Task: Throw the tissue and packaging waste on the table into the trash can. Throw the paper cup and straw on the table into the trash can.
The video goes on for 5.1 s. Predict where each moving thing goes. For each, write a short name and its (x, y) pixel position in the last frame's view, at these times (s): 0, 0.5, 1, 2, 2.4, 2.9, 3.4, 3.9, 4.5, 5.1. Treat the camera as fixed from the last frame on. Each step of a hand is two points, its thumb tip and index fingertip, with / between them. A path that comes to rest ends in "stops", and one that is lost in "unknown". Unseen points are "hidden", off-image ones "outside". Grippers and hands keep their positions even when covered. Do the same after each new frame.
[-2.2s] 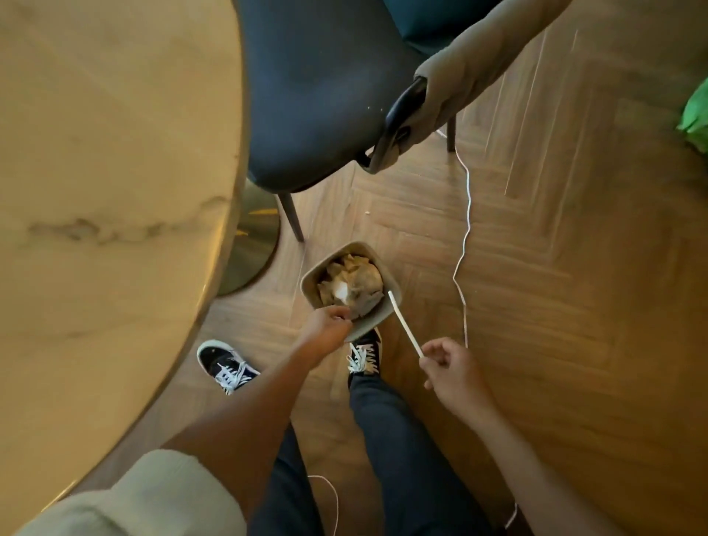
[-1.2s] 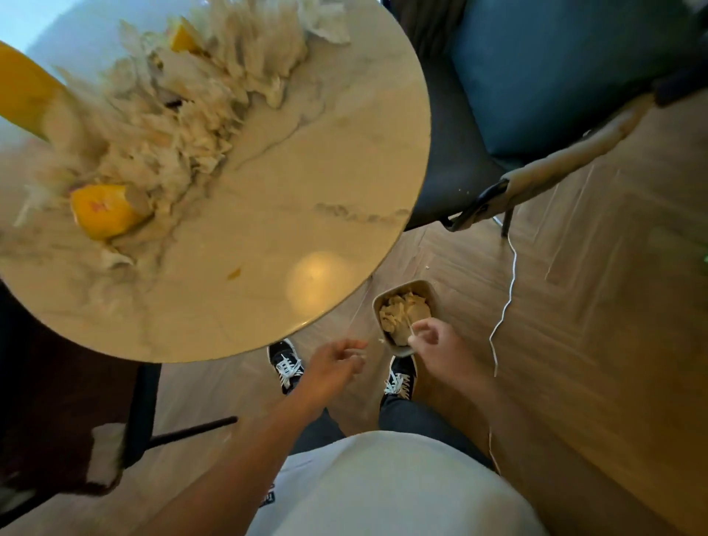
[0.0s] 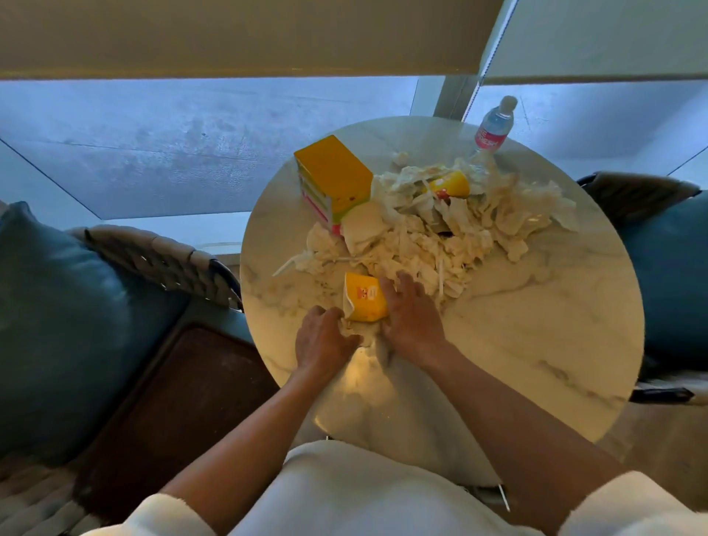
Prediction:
yellow paper cup: (366, 297) (370, 284) (419, 319) (364, 313) (347, 311) (359, 298) (542, 395) outside (524, 507) (481, 447)
small torn tissue scrap: (350, 329) (349, 332) (379, 354) (377, 371) (350, 364) (354, 364) (510, 430) (608, 525) hidden hidden
left hand: (362, 335)/(342, 312) (346, 324)/(343, 320) (374, 349)/(371, 346) (370, 368)/(367, 367) (340, 353)/(337, 354) (346, 354)/(341, 353) (512, 423)/(509, 423) (611, 517)/(610, 518) (560, 504)/(554, 498) (594, 526)/(599, 521)
right hand: (385, 317)/(384, 273) (379, 306)/(387, 287) (418, 343)/(427, 324) (405, 340)/(422, 295) (354, 341)/(339, 294) (365, 314)/(368, 288) (580, 423)/(589, 411) outside (577, 515)/(578, 515) (603, 526)/(596, 514)

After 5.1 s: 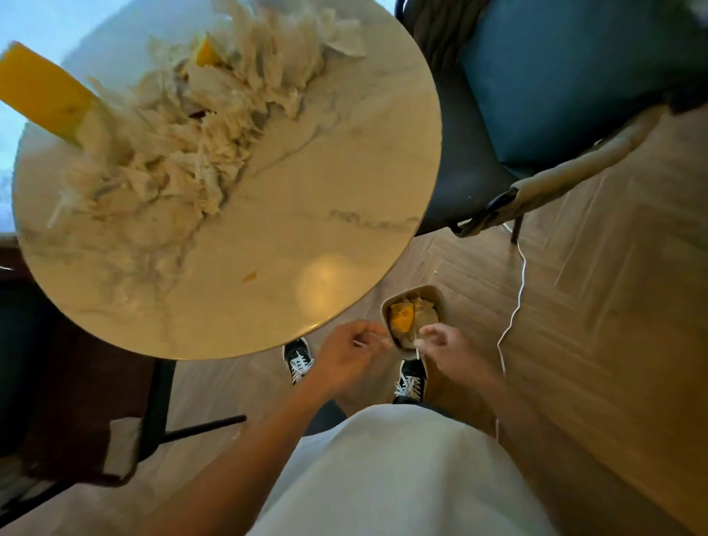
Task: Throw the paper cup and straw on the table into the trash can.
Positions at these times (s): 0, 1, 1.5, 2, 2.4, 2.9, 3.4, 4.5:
narrow white tissue piece: hidden (194, 201) (93, 232) (71, 236) (142, 230) (328, 275) (434, 305) hidden
large crumpled tissue piece: hidden hidden (103, 176) (187, 234) (185, 216) (419, 288) (475, 343) hidden
left hand: (382, 341)/(388, 335) (135, 239)/(139, 230) (99, 242)/(106, 228) (88, 251)/(68, 250) (153, 252)/(149, 246) (327, 292)/(328, 286) (438, 330)/(443, 312) (445, 331)/(448, 325)
right hand: (413, 339)/(415, 331) (186, 208)/(196, 192) (114, 219)/(98, 242) (177, 199)/(182, 193) (215, 230)/(208, 206) (441, 308)/(434, 296) (484, 357)/(477, 351) (468, 340)/(463, 334)

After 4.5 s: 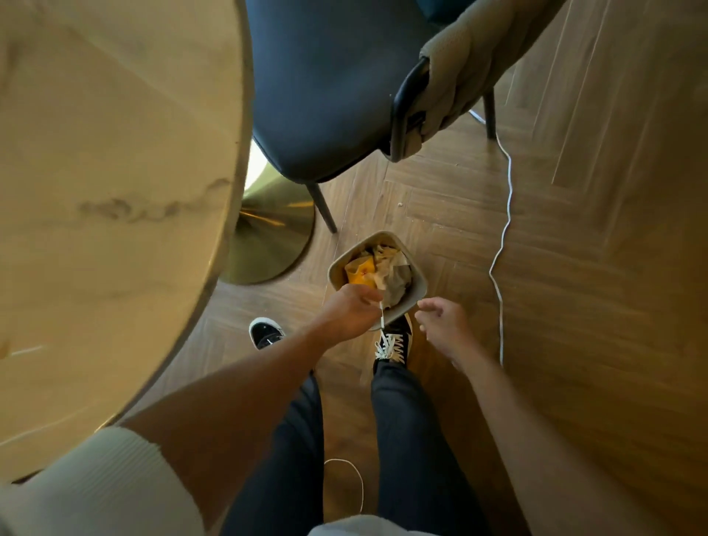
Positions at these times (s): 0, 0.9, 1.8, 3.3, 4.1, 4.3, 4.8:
small torn tissue scrap: outside outside outside (349, 325) hidden hidden hidden
small crumpled tissue: outside outside outside (425, 303) hidden hidden hidden
left hand: (381, 313)/(388, 300) (5, 473)/outside outside (349, 334)/(351, 318) (345, 344)/(349, 323) (318, 386)/(324, 363) (62, 486)/(53, 476)
right hand: (421, 312)/(416, 301) (88, 343)/(82, 320) outside (421, 314)/(419, 301) (396, 322)/(394, 306) (359, 343)/(359, 321) (130, 383)/(136, 345)

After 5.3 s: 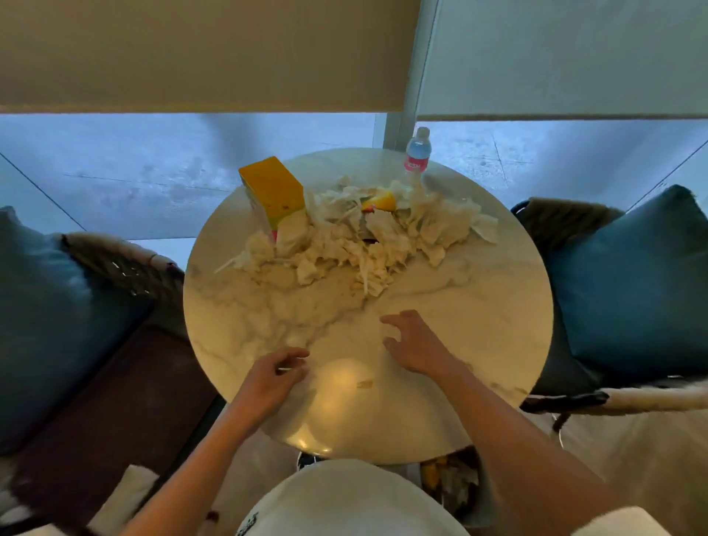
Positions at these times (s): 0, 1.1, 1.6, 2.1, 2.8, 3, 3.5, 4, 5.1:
crumpled white tissue piece: hidden (274, 314) (250, 317) (323, 334) (533, 453) (545, 490) (503, 501) hidden hidden
crumpled white tissue piece: (309, 272) (309, 272) (304, 282) (372, 324) (572, 478) (575, 519) (509, 487) hidden hidden
left hand: (305, 368)/(312, 353) (282, 314)/(284, 307) (256, 322)/(242, 324) (325, 342)/(327, 338) (518, 454)/(527, 457) (531, 488)/(539, 491) (497, 497)/(502, 497) (504, 507)/(506, 502) (318, 306)/(321, 300)
right hand: (384, 338)/(381, 319) (291, 293)/(283, 306) (297, 293)/(308, 282) (378, 343)/(376, 337) (590, 491)/(580, 507) (583, 527)/outside (512, 506)/(504, 505) outside/(521, 532) (376, 297)/(372, 294)

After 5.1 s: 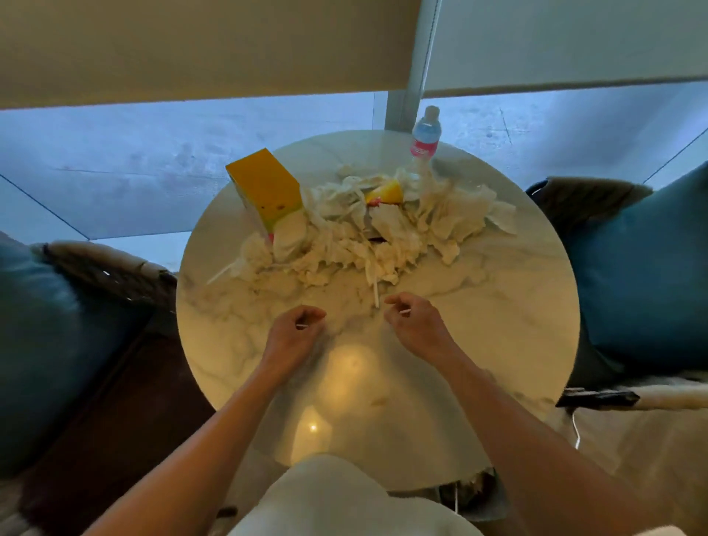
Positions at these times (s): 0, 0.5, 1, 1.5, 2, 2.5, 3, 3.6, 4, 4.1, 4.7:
large white tissue wad: hidden (384, 268) (347, 288) (331, 282) (329, 302) (446, 369) outside (539, 507) (521, 485) hidden hidden
small white tissue wad: hidden hidden (387, 243) (387, 243) (397, 250) (528, 342) (628, 508) hidden hidden hidden hidden
left hand: (324, 321)/(327, 315) (331, 270)/(335, 265) (345, 290)/(353, 278) (311, 273)/(320, 264) (325, 298)/(314, 296) (443, 364)/(435, 357) (589, 526)/(587, 520) (539, 497)/(536, 500) (524, 495)/(522, 495) (530, 500)/(528, 502) (538, 514)/(540, 509)
right hand: (388, 308)/(383, 303) (379, 265)/(383, 259) (356, 271)/(350, 294) (365, 267)/(363, 263) (399, 255)/(402, 256) (521, 344)/(534, 338) (614, 511)/(607, 495) (535, 531)/(520, 512) outside/(536, 530) outside/(544, 524) (580, 483)/(566, 466)

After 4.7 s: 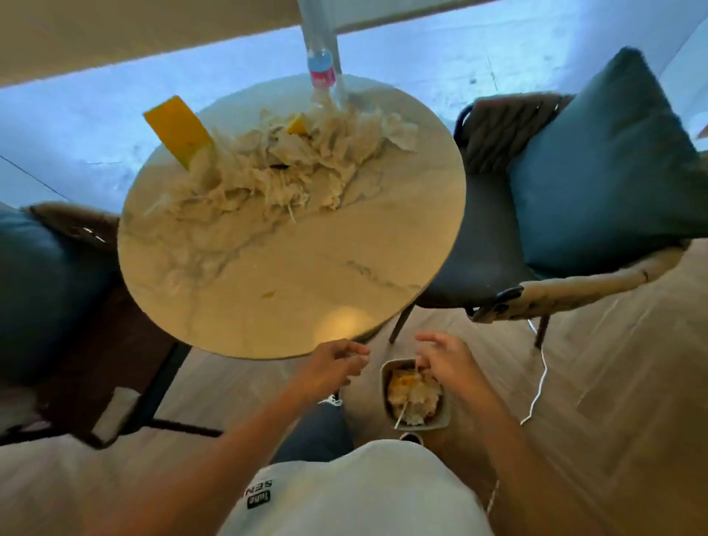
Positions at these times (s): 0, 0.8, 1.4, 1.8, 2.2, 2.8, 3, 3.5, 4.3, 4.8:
stained tissue scrap: (331, 200) (331, 199) (279, 227) (276, 217) (291, 226) (381, 340) (400, 372) (420, 385) (420, 388) hidden
folded tissue strip: hidden (343, 169) (343, 169) (346, 168) (340, 195) (448, 373) (461, 417) (441, 402) hidden hidden
left hand: (366, 359)/(370, 357) (272, 250)/(277, 246) (287, 225)/(288, 216) (276, 220)/(276, 215) (292, 231)/(280, 232) (376, 344)/(377, 343) (397, 378)/(399, 369) (416, 387)/(418, 381) (416, 400)/(421, 394) (376, 413)/(382, 401)
right hand: (419, 343)/(413, 332) (330, 209)/(331, 192) (286, 232)/(274, 223) (335, 172)/(358, 168) (348, 199)/(347, 195) (464, 389)/(453, 378) (470, 441)/(465, 424) (443, 414)/(444, 405) (447, 402)/(444, 392) (447, 382)/(443, 372)

